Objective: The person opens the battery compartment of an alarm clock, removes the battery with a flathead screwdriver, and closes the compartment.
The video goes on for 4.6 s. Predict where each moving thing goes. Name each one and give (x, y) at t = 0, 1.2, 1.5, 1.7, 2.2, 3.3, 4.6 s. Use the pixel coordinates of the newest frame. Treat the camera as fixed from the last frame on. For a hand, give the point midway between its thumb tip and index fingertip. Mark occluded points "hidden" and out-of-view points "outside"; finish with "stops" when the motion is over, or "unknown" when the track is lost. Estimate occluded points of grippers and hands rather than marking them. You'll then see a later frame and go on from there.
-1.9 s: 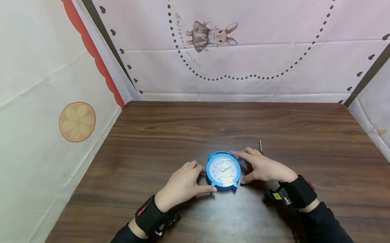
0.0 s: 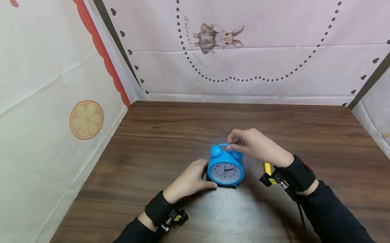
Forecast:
left hand: (208, 172) (208, 175) (207, 179) (205, 179) (203, 177) (214, 164) (214, 162)
right hand: (221, 147) (236, 165) (245, 165) (244, 166) (241, 165) (237, 166) (238, 169)

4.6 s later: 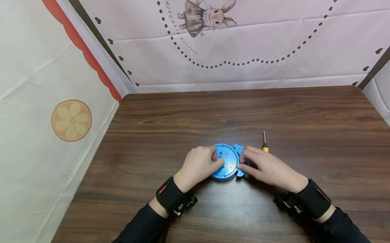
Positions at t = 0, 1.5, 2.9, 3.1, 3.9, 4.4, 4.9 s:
left hand: (207, 160) (199, 158) (200, 167) (200, 167) (189, 151) (180, 146) (178, 148)

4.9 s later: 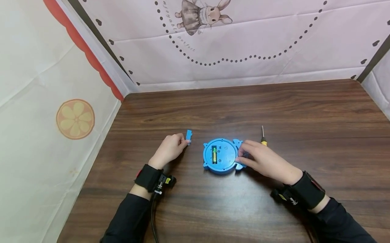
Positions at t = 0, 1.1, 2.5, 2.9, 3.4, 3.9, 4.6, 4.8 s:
yellow-handled flathead screwdriver: (264, 142) (264, 142) (262, 144) (263, 145) (260, 143) (248, 133) (237, 139) (242, 140)
green battery: (215, 155) (215, 155) (215, 155) (215, 155) (215, 155) (215, 155) (219, 158) (222, 154)
left hand: (178, 144) (191, 152) (198, 169) (197, 170) (197, 169) (194, 170) (195, 166) (200, 162)
right hand: (230, 159) (231, 159) (256, 152) (256, 151) (253, 149) (242, 136) (230, 145) (234, 146)

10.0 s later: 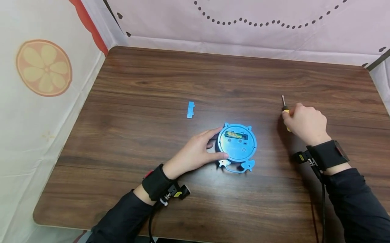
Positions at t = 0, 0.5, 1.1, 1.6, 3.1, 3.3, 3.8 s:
green battery: (235, 135) (235, 135) (235, 135) (235, 135) (227, 135) (229, 132) (275, 104)
right hand: (280, 116) (277, 118) (277, 110) (238, 125) (219, 137) (221, 135) (263, 102)

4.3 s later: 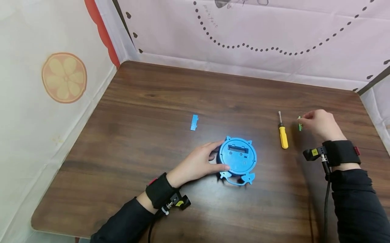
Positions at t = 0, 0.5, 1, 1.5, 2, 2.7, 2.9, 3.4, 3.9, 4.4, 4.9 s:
blue battery cover: (194, 122) (194, 122) (194, 122) (194, 122) (194, 122) (194, 122) (194, 122) (194, 122) (199, 122) (203, 122) (219, 115)
right hand: (290, 121) (289, 123) (288, 125) (288, 126) (292, 123) (282, 107) (260, 102) (242, 120) (243, 143) (245, 144) (246, 143)

